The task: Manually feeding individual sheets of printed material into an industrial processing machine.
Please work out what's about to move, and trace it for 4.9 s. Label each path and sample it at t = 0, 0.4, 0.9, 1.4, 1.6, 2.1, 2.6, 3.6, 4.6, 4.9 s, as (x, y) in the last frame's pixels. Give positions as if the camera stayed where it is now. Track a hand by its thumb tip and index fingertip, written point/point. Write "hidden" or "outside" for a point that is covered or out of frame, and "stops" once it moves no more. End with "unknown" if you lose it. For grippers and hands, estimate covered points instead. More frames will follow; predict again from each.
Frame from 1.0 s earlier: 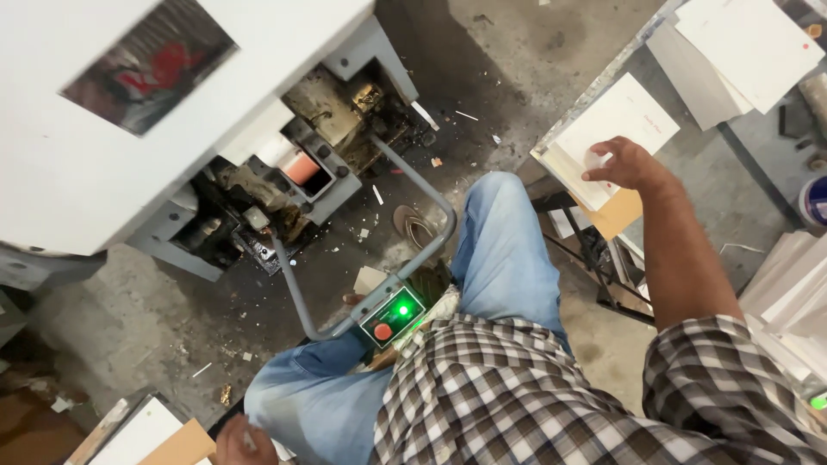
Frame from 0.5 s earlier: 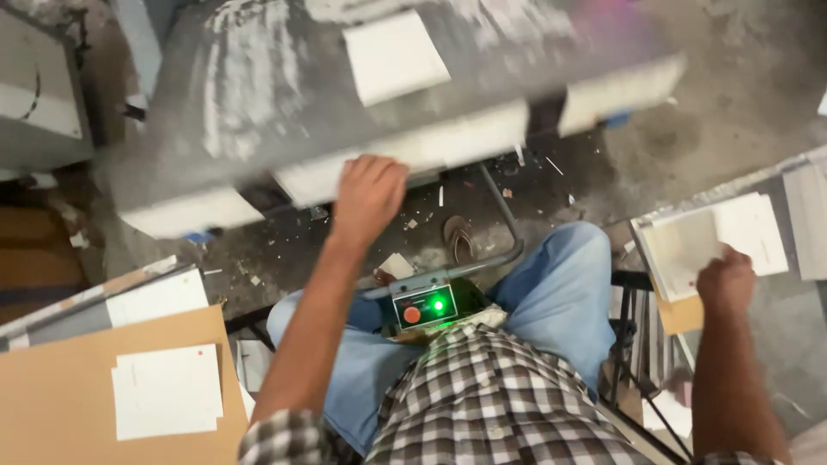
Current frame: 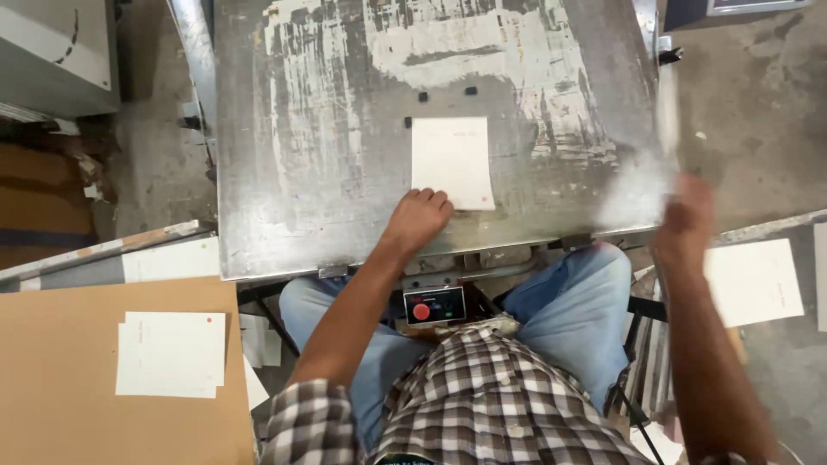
white printed sheet: (451, 163) (259, 219) (164, 360) (164, 356) (178, 332) stops
white printed sheet: (640, 190) (467, 153) (446, 147) (445, 152) (452, 148) (453, 133) hidden hidden (442, 155) (407, 191)
white printed sheet: (753, 283) (753, 283) (753, 283) (753, 283) (753, 283) (753, 283) (753, 283) (743, 292) (782, 237) (583, 137)
left hand: (435, 216)/(438, 212) (261, 279)/(258, 283) (221, 359)/(221, 366) (238, 362)/(227, 355) (260, 360)/(252, 351) (275, 344)/(272, 332) (267, 310)/(268, 300) (278, 302)/(281, 293) (432, 208)/(435, 203) (386, 238)/(387, 232)
right hand: (673, 200)/(677, 183) (496, 207)/(477, 180) (482, 192)/(461, 174) (455, 202)/(461, 167) (451, 181)/(463, 147) (439, 146)/(457, 116) (563, 170)/(572, 156) (679, 313)/(700, 299) (764, 260)/(773, 248) (594, 196)/(587, 174)

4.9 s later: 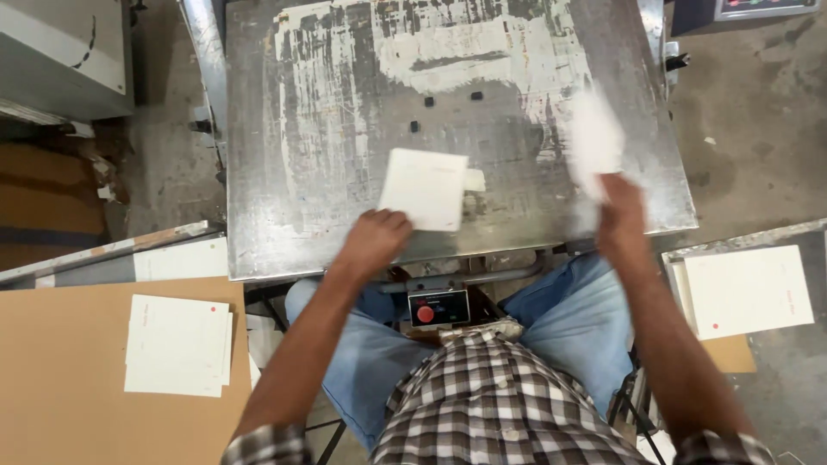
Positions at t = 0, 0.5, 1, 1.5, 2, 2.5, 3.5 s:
white printed sheet: (424, 190) (161, 323) (168, 339) (196, 318) stops
white printed sheet: (594, 139) (457, 152) (455, 148) (460, 148) (469, 53) hidden hidden
left hand: (400, 237)/(400, 231) (169, 347)/(174, 364) (221, 349)/(223, 352) (242, 354)/(232, 345) (268, 335)/(263, 324) (264, 316)/(263, 301) (315, 290)/(316, 276)
right hand: (604, 198)/(596, 177) (490, 200)/(468, 178) (487, 198)/(466, 175) (457, 192)/(467, 159) (459, 106)/(474, 69) (652, 256)/(661, 249) (683, 310)/(697, 298)

